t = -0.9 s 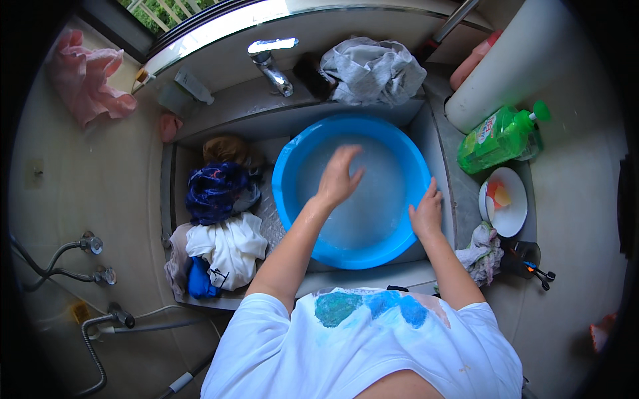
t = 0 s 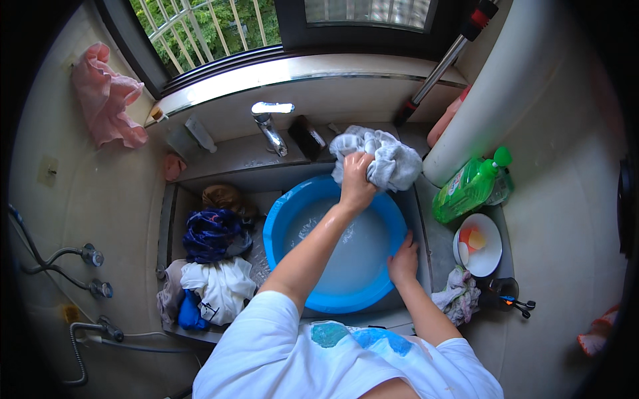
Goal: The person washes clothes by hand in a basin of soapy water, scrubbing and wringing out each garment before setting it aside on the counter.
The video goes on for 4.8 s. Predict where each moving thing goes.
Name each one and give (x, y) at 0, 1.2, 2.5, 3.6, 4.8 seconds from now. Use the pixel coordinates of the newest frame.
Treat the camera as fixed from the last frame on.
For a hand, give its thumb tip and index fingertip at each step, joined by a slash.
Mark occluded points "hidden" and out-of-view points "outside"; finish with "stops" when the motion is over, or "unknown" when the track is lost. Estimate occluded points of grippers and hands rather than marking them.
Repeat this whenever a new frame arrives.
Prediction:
light grey garment with elastic waistband: (379, 160) (336, 247) (339, 241) (327, 251) (321, 253)
left hand: (377, 175)/(374, 160) (324, 256)/(328, 237) (321, 245)/(313, 235) (303, 228)/(319, 231) (306, 256)/(313, 255)
right hand: (394, 257)/(412, 231) (345, 247)/(345, 240) (353, 225)/(361, 222) (327, 241)/(329, 236) (327, 289)/(339, 251)

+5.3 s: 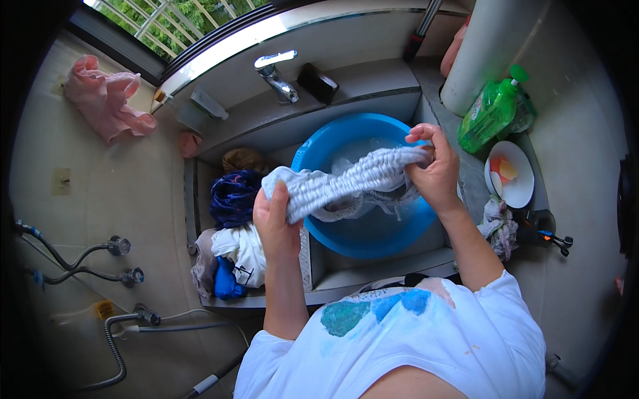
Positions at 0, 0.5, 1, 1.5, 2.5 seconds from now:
light grey garment with elastic waistband: (347, 184) (354, 186) (358, 184) (363, 181) (360, 192)
left hand: (283, 182)/(288, 175) (362, 202)/(353, 176) (357, 206)/(355, 192) (334, 191)/(324, 175) (366, 217)/(360, 192)
right hand: (404, 158)/(413, 134) (387, 202)/(387, 173) (392, 192)/(387, 184) (394, 158)/(391, 145) (394, 214)/(383, 184)

